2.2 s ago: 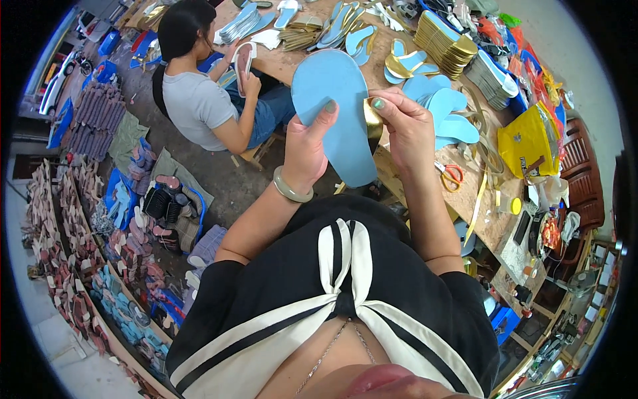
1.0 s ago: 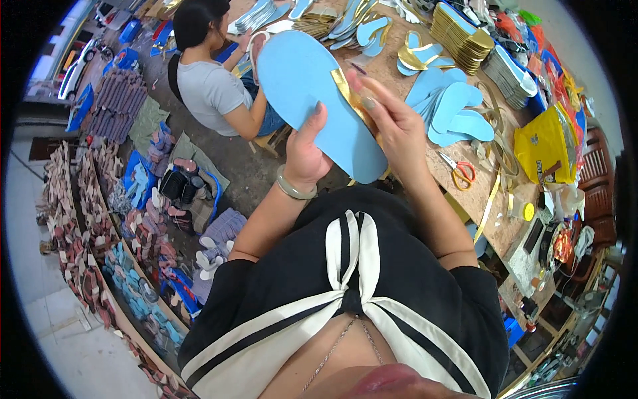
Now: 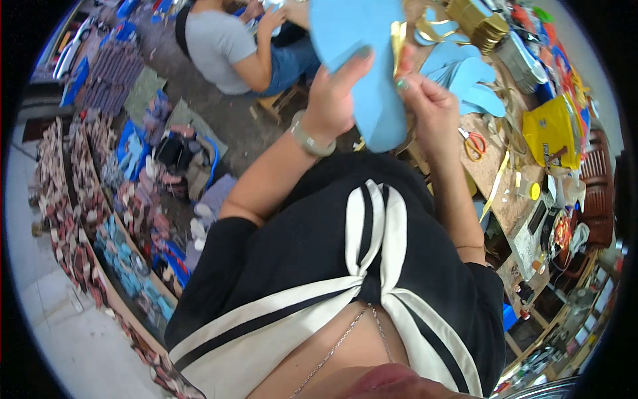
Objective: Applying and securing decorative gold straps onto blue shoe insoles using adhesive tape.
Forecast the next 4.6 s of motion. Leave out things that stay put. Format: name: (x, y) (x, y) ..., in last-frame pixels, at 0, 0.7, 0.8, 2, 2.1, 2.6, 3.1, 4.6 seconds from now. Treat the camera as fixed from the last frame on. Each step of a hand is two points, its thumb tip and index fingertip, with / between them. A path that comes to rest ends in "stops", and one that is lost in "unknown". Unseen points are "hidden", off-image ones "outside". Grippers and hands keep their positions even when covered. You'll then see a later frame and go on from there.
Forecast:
light blue insole: (365, 62) (331, 74) (333, 73) (313, 52) (313, 54) (282, 42) (264, 63) (402, 78)
gold trim strip: (398, 48) (354, 89) (355, 88) (353, 61) (345, 56) (324, 54) (352, 76) (411, 22)
left hand: (367, 51)/(393, 41) (334, 63)/(347, 58) (337, 66)/(350, 60) (355, 72)/(356, 55) (355, 71)/(353, 57) (320, 63)/(326, 49) (344, 67)/(333, 24) (401, 31)/(416, 32)
right hand: (401, 81)/(393, 79) (356, 59)/(356, 73) (356, 57)/(356, 71) (371, 92)/(371, 86) (371, 86)/(369, 80) (368, 100)/(365, 94) (365, 80)/(368, 75) (428, 72)/(429, 60)

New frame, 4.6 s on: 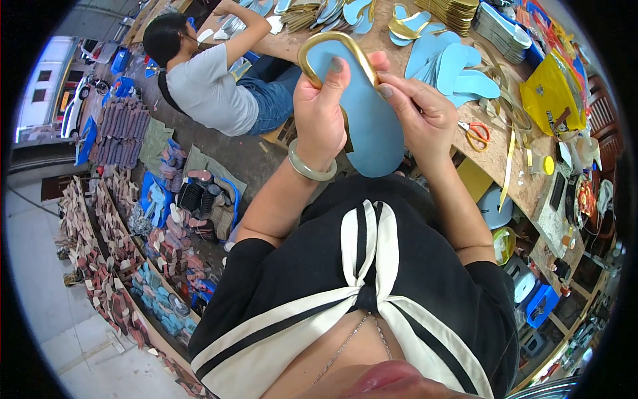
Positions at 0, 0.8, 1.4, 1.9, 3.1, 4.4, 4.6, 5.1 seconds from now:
light blue insole: (359, 105) (269, 113) (298, 115) (323, 112) (409, 61) (388, 65) (383, 76) (380, 117)
gold trim strip: (351, 44) (269, 86) (286, 79) (310, 77) (419, 42) (396, 47) (376, 65) (393, 142)
orange-handled scissors: (473, 132) (473, 132) (473, 132) (473, 132) (473, 132) (464, 136) (456, 153) (402, 129)
left hand: (339, 61)/(359, 53) (283, 68)/(289, 62) (320, 86)/(330, 77) (323, 82)/(334, 73) (407, 75)/(415, 66) (381, 93)/(382, 90) (380, 94)/(378, 84) (365, 121)/(365, 100)
right hand: (385, 89)/(384, 75) (347, 101)/(344, 92) (368, 97)/(360, 92) (387, 108)/(381, 103) (421, 96)/(416, 98) (473, 153)/(472, 138) (459, 167)/(455, 145) (392, 150)/(390, 128)

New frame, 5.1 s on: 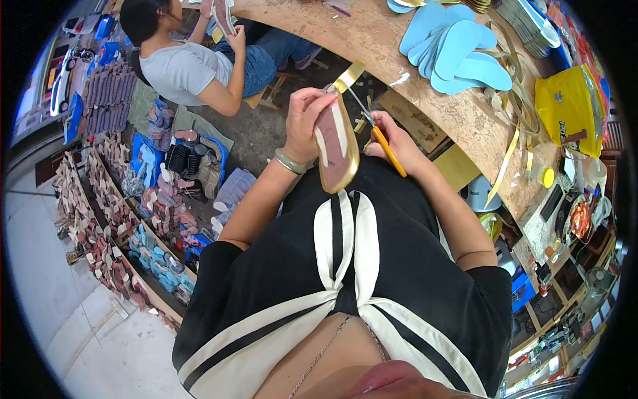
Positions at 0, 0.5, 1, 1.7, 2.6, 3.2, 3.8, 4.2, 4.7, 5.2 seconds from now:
light blue insole: (336, 143) (298, 92) (353, 67) (400, 41) outside stops
gold trim strip: (344, 182) (268, 81) outside hidden outside (549, 39) stops
orange-handled scissors: (377, 131) (400, 123) (475, 115) stops
gold trim strip: (520, 90) (520, 90) (520, 90) (520, 90) (520, 90) (524, 110) (581, 97) (504, 81) (492, 99) (538, 92)
left hand: (335, 117)/(335, 96) (318, 99)/(323, 89) (367, 77)/(372, 72) (381, 47)/(394, 58) (426, 12)/outside (419, 55)/(424, 55) (532, 37)/(537, 51) (496, 22)/(494, 3) (484, 69)/(486, 53) (452, 102)/(456, 103)
right hand: (363, 152)/(368, 120) (396, 133)/(399, 116) (424, 90)/(422, 95) (416, 54)/(409, 75) (463, 121)/(458, 122) (514, 109)/(513, 110) (531, 84)/(526, 76) (493, 121)/(490, 112) (503, 97)/(501, 86) (589, 94)/(591, 86)

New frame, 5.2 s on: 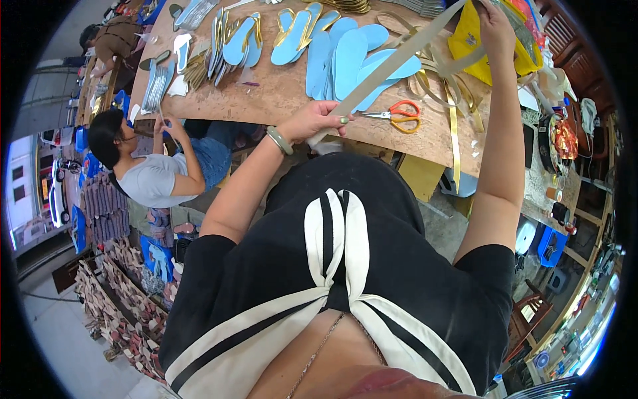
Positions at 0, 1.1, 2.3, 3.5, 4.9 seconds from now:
gold trim strip: (399, 58) (405, 65) (371, 47) (372, 64) (444, 72)
clear backing film: hidden hidden (357, 87) (321, 84) (284, 177)
left hand: (344, 121)/(352, 119) (381, 91)/(390, 82) (342, 81)/(344, 82) (290, 79)/(291, 72) (208, 223)/(207, 227)
right hand: (481, 8)/outside (379, 115)/(380, 109) (407, 72)/(402, 68) (393, 76)/(388, 81) (556, 23)/(549, 17)

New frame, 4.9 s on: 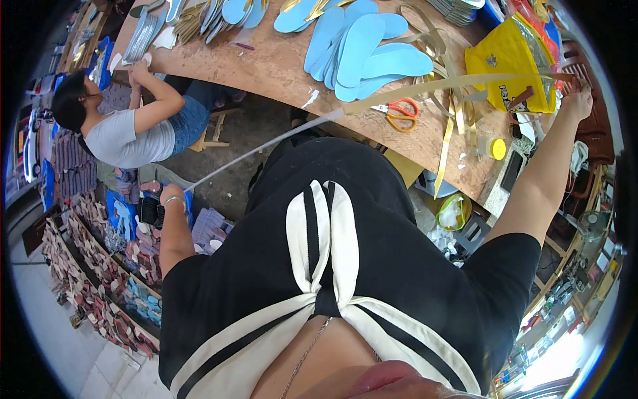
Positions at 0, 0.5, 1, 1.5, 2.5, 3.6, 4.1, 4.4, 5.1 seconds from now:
gold trim strip: (454, 82) (435, 107) (431, 103) (439, 93) (433, 84) (531, 135) (324, 29) (311, 59) (405, 131)
clear backing film: (261, 148) (225, 184) (340, 137) (357, 104) (316, 106) (218, 206) hidden hidden hidden
left hand: (176, 189)/(175, 193) (202, 158)/(199, 161) (222, 124)/(215, 118) (363, 106)/(368, 103) (242, 81)/(237, 101) (165, 173)/(164, 171) (229, 77)/(229, 73) (306, 69)/(314, 42) (395, 118)/(421, 98)
right hand: (585, 85)/(581, 77) (527, 59)/(529, 55) (394, 130)/(392, 125) (382, 99)/(378, 85) (483, 75)/(473, 73) unknown

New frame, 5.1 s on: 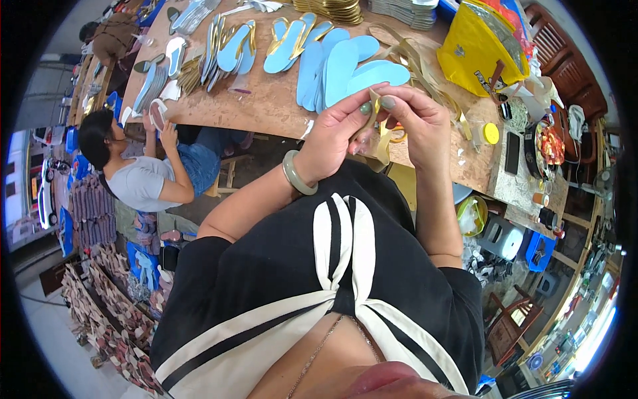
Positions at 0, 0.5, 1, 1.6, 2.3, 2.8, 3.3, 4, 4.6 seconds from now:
gold trim strip: (376, 120) (344, 120) (338, 108) (357, 101) (334, 101) (355, 108) (369, 107) (372, 93) (374, 99)
left hand: (365, 110)/(383, 90) (336, 124)/(348, 95) (336, 123)/(335, 84) (361, 124)/(355, 73) (338, 127)/(342, 74) (355, 131)/(359, 85) (369, 130)/(374, 82) (376, 117)/(360, 62) (380, 114)/(373, 77)
right hand: (385, 103)/(378, 91) (350, 111)/(345, 107) (349, 105)/(341, 97) (365, 106)/(365, 86) (345, 110)/(337, 90) (361, 107)/(355, 97) (374, 112)/(366, 96) (381, 100)/(378, 88) (376, 105)/(377, 86)

